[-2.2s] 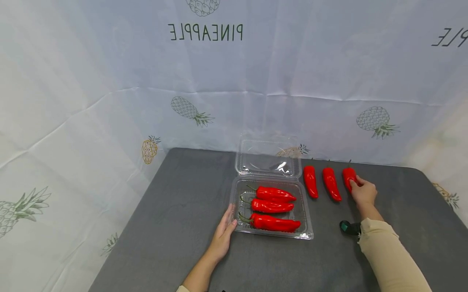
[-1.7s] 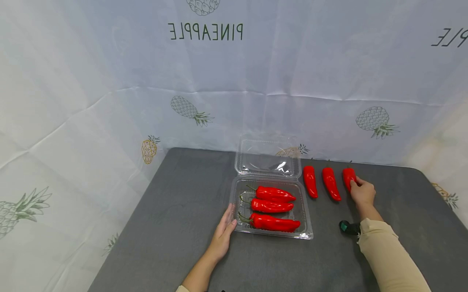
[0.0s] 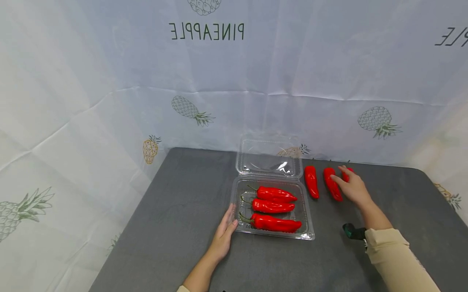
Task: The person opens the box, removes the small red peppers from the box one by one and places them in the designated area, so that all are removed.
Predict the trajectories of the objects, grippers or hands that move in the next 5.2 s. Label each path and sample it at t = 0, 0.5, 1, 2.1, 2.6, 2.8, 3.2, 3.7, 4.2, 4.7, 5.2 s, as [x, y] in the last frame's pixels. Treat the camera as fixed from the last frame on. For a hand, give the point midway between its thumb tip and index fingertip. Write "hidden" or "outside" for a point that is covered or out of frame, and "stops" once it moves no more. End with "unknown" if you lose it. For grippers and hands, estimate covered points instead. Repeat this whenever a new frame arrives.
red pepper: [276, 221] [276, 221] [276, 221] [271, 221] [273, 218] [276, 214] [286, 204] [300, 200] [317, 189] [345, 181] [360, 175]
right hand: [338, 171] [321, 177] [300, 189] [271, 226] [271, 223] [276, 221] [286, 210] [296, 194] [322, 183] [351, 175] [368, 171]

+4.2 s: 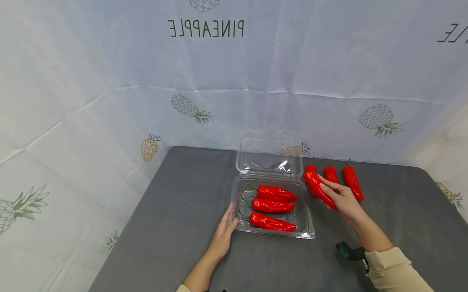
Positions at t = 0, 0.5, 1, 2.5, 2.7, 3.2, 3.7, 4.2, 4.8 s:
red pepper: [318, 188] [346, 179] [361, 174] [368, 180] [369, 180] [370, 181] stops
right hand: [323, 182] [352, 174] [369, 170] [381, 180] [381, 181] [384, 183] [380, 171] [351, 168] [314, 176]

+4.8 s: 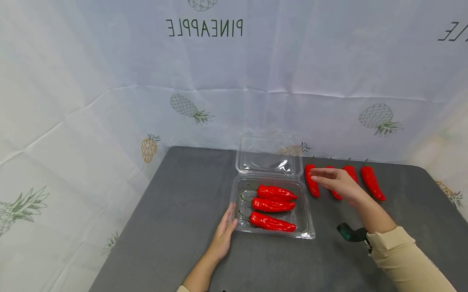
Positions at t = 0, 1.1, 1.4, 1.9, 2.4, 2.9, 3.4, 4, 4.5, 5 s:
red pepper: [272, 223] [272, 223] [272, 223] [270, 224] [271, 224] [269, 222] [271, 216] [283, 210] [306, 206] [328, 208]
right hand: [314, 175] [272, 219] [269, 222] [268, 227] [268, 227] [264, 225] [266, 216] [283, 208] [309, 201] [334, 204]

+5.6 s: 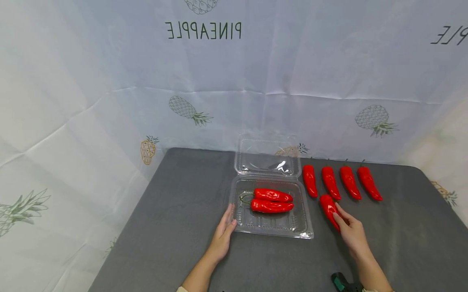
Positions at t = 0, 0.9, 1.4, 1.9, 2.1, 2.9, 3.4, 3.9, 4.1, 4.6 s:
red pepper: [271, 207] [271, 207] [271, 207] [271, 207] [271, 207] [271, 207] [271, 207] [271, 207] [267, 211] [267, 216]
right hand: [339, 209] [336, 213] [337, 213] [340, 207] [338, 202] [301, 183] [274, 190] [266, 203] [266, 206] [265, 214]

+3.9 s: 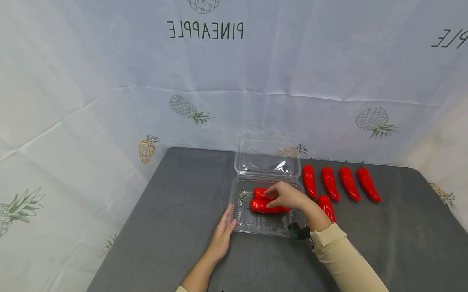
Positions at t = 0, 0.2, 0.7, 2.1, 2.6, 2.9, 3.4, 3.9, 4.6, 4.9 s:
red pepper: [271, 208] [271, 208] [270, 213] [290, 194] [313, 193] [329, 202] [347, 206] [354, 212] [352, 218] [351, 217]
right hand: [266, 203] [266, 206] [264, 214] [288, 190] [317, 189] [334, 195] [354, 200] [362, 206] [359, 211] [359, 210]

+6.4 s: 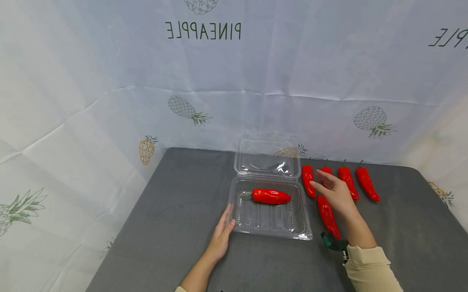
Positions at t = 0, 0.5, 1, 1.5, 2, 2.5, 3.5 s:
right hand: [317, 177] [288, 179] [270, 182] [263, 192] [264, 199] [262, 198] [262, 193]

